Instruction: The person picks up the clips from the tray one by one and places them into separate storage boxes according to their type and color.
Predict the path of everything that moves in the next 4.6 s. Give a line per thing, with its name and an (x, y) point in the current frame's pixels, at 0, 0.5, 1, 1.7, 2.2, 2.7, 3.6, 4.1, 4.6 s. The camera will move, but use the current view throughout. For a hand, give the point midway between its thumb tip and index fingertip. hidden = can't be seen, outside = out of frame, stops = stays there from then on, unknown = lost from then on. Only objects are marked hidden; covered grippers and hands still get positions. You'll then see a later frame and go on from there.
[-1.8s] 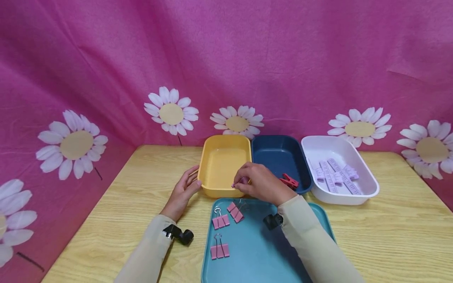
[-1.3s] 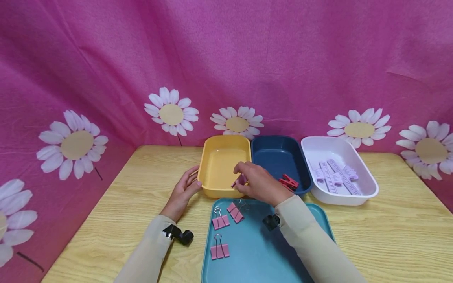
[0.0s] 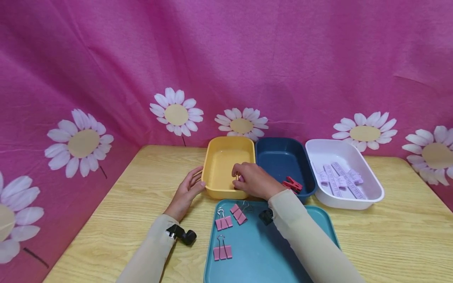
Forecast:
right hand: (235, 179) (236, 175) (242, 174) (251, 179) (252, 183) (250, 186) (245, 195) (243, 203) (241, 208)

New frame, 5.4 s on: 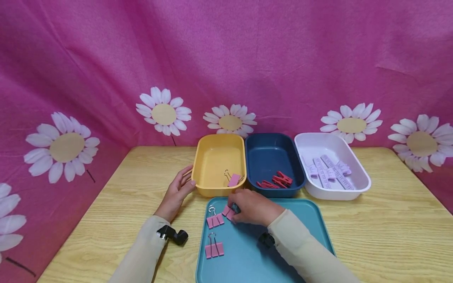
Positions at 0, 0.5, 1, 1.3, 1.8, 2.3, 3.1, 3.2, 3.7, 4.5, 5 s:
pink binder clip: (229, 213) (231, 214) (230, 215) (231, 216) (234, 217) (235, 212) (230, 204) (231, 201) (223, 189) (219, 181) (218, 178)
right hand: (233, 212) (234, 213) (235, 213) (235, 214) (235, 212) (236, 207) (234, 200) (234, 197) (228, 186) (221, 176) (221, 174)

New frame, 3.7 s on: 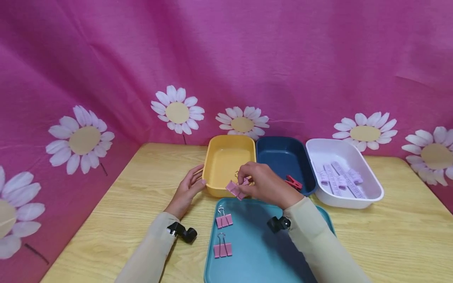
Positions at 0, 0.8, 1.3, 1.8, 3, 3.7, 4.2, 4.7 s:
pink binder clip: (236, 190) (231, 182) (230, 179) (231, 180) (226, 184) stops
right hand: (240, 187) (233, 177) (232, 175) (233, 177) (241, 179) (245, 190) (244, 196) (241, 201)

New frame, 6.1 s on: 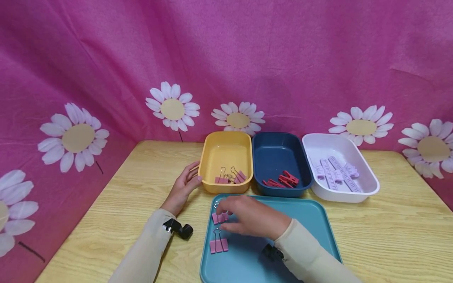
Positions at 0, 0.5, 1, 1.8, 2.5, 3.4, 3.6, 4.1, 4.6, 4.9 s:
pink binder clip: (219, 245) (219, 245) (219, 245) (217, 246) (218, 245) (219, 237) (222, 233) (227, 224) (231, 215) (235, 203)
right hand: (221, 220) (217, 229) (215, 235) (218, 238) (220, 237) (222, 228) (224, 225) (228, 217) (232, 207) (237, 197)

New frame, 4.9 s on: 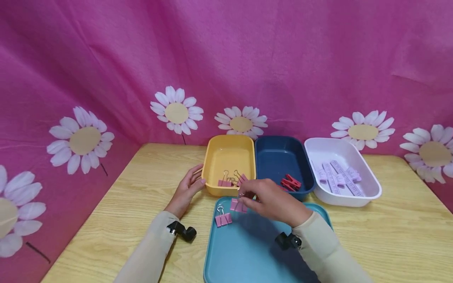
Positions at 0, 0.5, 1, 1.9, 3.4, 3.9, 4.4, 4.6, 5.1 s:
pink binder clip: (239, 205) (240, 196) (240, 189) (238, 177) (235, 181) (233, 181) (234, 178) stops
right hand: (240, 200) (241, 189) (241, 183) (239, 171) (234, 171) (234, 176) (238, 175) (239, 176) (239, 183)

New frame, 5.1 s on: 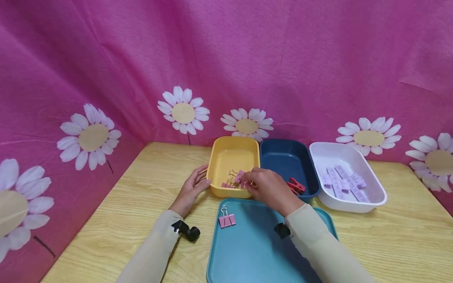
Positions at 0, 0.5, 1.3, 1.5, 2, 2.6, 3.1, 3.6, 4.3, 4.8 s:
right hand: (244, 185) (243, 196) (237, 210) (237, 214) (233, 218) (234, 219) (234, 220) (235, 220) (235, 220) (235, 216)

